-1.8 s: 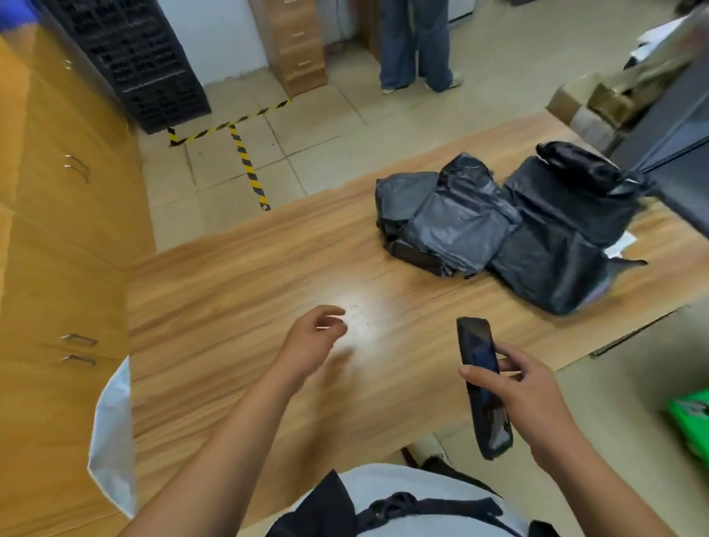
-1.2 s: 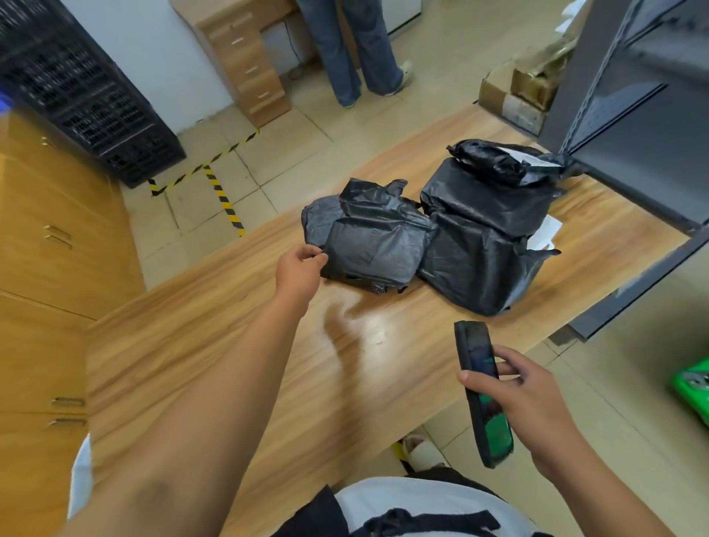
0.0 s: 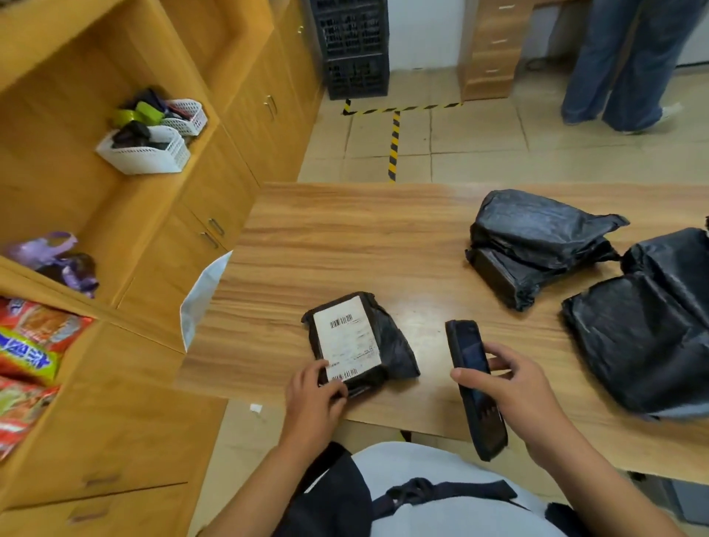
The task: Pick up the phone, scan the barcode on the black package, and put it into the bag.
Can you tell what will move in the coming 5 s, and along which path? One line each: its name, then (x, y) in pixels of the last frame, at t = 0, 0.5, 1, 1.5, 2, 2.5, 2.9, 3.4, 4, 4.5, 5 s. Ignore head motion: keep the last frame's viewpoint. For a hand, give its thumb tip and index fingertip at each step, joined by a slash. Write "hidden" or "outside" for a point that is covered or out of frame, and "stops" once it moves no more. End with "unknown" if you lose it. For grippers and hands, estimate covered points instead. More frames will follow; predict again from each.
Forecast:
black handheld phone scanner: (476, 387) (492, 388) (519, 397) (512, 401) (500, 415) (494, 431) (488, 430) (439, 398) (311, 319) (241, 314) (253, 311)
small black package with label: (359, 342) (358, 358) (356, 364) (389, 317) (394, 301) (397, 292) (389, 292) (344, 283) (218, 274) (145, 274) (176, 279)
left hand: (343, 405)/(344, 400) (323, 371)/(316, 336) (361, 351)/(385, 342) (371, 296)/(374, 296) (368, 297)/(365, 297) (370, 289)/(369, 291) (365, 288)/(362, 289) (320, 280)/(319, 279) (197, 277)/(196, 276) (129, 275)/(123, 275) (164, 274)/(164, 273)
right hand: (452, 369)/(472, 344) (469, 365)/(488, 337) (500, 372)/(523, 347) (490, 379)/(508, 352) (472, 407)/(495, 364) (462, 434)/(475, 394) (453, 427)/(473, 391) (411, 397)/(436, 372) (286, 319)/(319, 284) (217, 314)/(257, 279) (228, 309)/(271, 278)

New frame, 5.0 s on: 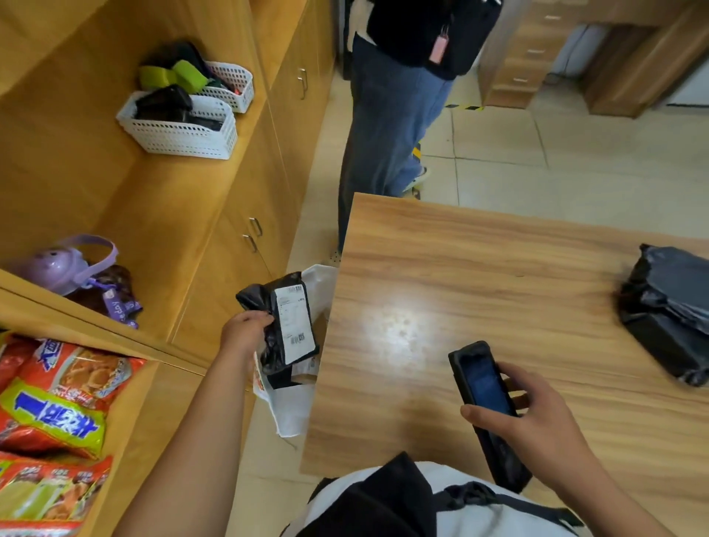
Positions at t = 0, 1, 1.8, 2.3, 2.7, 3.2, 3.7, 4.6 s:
black handheld phone scanner: (490, 412) outside outside outside outside outside outside outside
crumpled black package with label: (672, 285) (672, 285) (678, 287) (691, 289) outside (620, 360) (612, 367) (624, 397)
left hand: (270, 316)/(270, 314) (532, 330)/(535, 327) outside outside outside (669, 358)/(673, 360) (656, 365)/(647, 362) (644, 392)/(642, 391)
right hand: (460, 410)/(485, 357) outside outside outside outside outside outside outside

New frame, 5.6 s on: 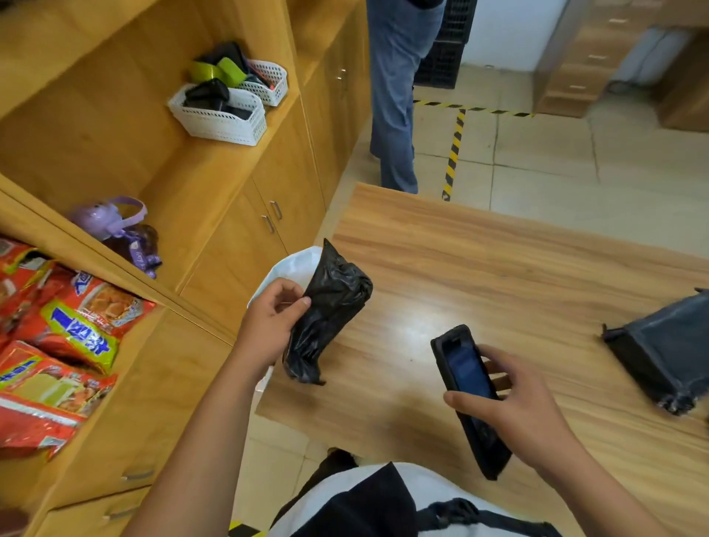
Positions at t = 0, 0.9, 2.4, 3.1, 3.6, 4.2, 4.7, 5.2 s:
black handheld phone scanner: (472, 399) (387, 380) outside outside (704, 482) outside outside outside
crumpled black package with label: (326, 311) (264, 316) hidden hidden hidden hidden hidden hidden
boxy black package with label: (667, 352) (667, 352) (694, 344) (634, 347) (511, 359) (522, 364) (498, 378) (487, 377)
left hand: (307, 299)/(305, 300) (270, 273)/(273, 270) (708, 401)/(692, 348) (658, 391)/(639, 349) (537, 412)/(504, 379) (574, 409)/(522, 348) (489, 394)/(501, 359) (530, 420)/(488, 344)
right hand: (444, 399)/(465, 347) (362, 373)/(408, 334) outside outside (694, 465)/outside (705, 482)/outside outside outside

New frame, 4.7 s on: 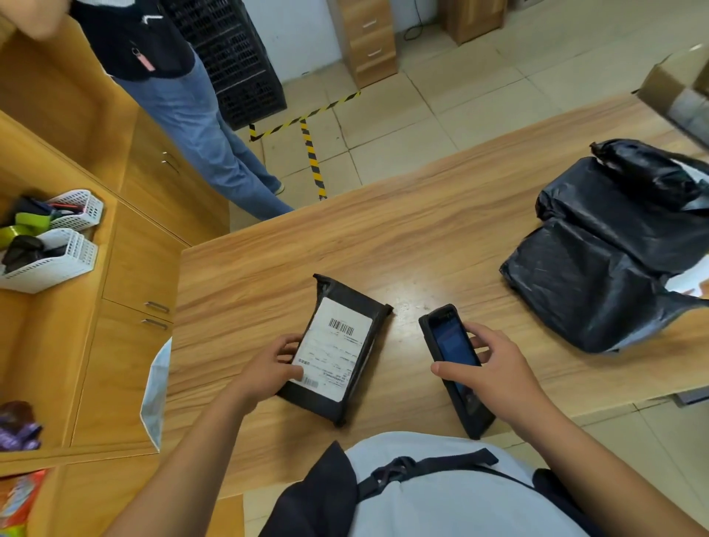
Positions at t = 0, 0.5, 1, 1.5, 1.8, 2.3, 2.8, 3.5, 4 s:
black handheld phone scanner: (456, 369) (458, 375) (461, 380) (437, 387) (423, 399) (414, 402) (368, 417) (239, 411) (211, 427)
boxy black package with label: (337, 349) (337, 352) (338, 373) (335, 374) (337, 374) (332, 386) (290, 337) (230, 330) (210, 328)
left hand: (302, 374)/(307, 338) (359, 371)/(307, 328) (319, 362)/(337, 307) (329, 412)/(296, 366) (328, 421)/(295, 368) (300, 417)/(307, 379) (269, 379)/(271, 349) (214, 382)/(206, 340) (196, 394)/(170, 350)
right hand: (433, 358)/(458, 314) (434, 368)/(458, 319) (436, 369)/(461, 324) (415, 377)/(442, 333) (395, 388)/(429, 346) (385, 394)/(424, 352) (337, 419)/(376, 361) (204, 426)/(251, 380) (177, 447)/(229, 404)

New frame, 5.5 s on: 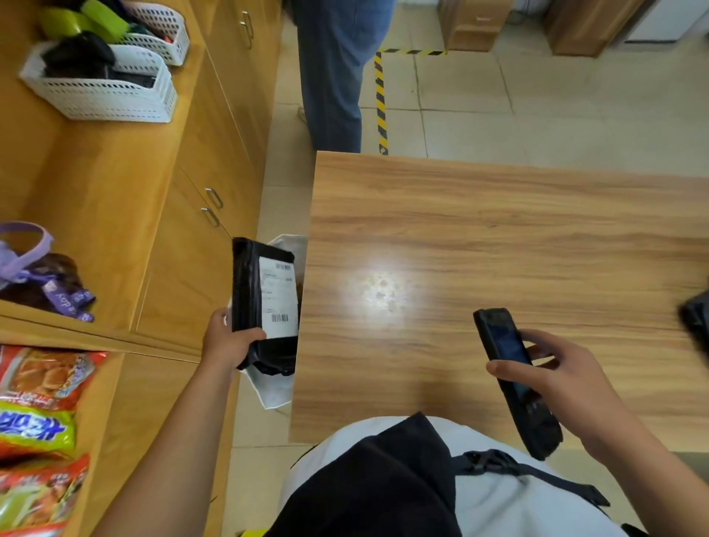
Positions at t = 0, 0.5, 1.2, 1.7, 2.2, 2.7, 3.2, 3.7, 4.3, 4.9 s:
black handheld phone scanner: (517, 381) (541, 392) (629, 416) outside outside outside outside outside outside outside
boxy black package with label: (267, 303) (281, 324) (281, 324) hidden hidden hidden hidden hidden hidden hidden
soft black package with label: outside outside outside outside outside outside (623, 350) (592, 366) (590, 364) (596, 362)
left hand: (267, 334)/(239, 312) (248, 305)/(241, 297) (475, 318)/(484, 310) outside outside outside (606, 361)/(626, 356) (542, 378)/(556, 372) (563, 374)/(558, 344) (573, 379)/(573, 334)
right hand: (487, 366)/(506, 327) (515, 373)/(531, 337) (613, 391)/(625, 362) outside outside outside outside outside outside outside

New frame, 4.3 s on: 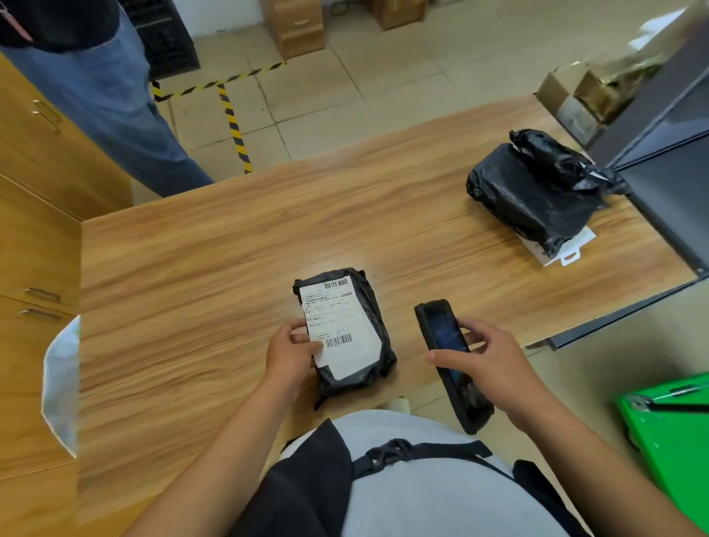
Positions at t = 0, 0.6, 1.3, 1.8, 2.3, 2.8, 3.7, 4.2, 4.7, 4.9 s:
black handheld phone scanner: (454, 364) (421, 395) (387, 418) (392, 416) (414, 402) (444, 380) (449, 338) (376, 345) (245, 361) (208, 370)
soft black package with label: (345, 331) (335, 330) (325, 334) (323, 334) (326, 335) (333, 332) (310, 322) (267, 316) (69, 343) (14, 360)
left hand: (317, 351)/(312, 325) (312, 355)/(306, 314) (284, 357)/(299, 317) (293, 341)/(298, 315) (301, 327)/(295, 311) (347, 337)/(315, 296) (330, 355)/(273, 306) (280, 353)/(234, 299) (108, 366)/(30, 344) (55, 377)/outside
right hand: (426, 350)/(451, 312) (383, 402)/(414, 370) (346, 423)/(385, 397) (346, 414)/(391, 395) (372, 402)/(404, 383) (417, 360)/(437, 333) (425, 331)/(435, 299) (349, 338)/(371, 297) (210, 363)/(251, 309) (173, 374)/(218, 317)

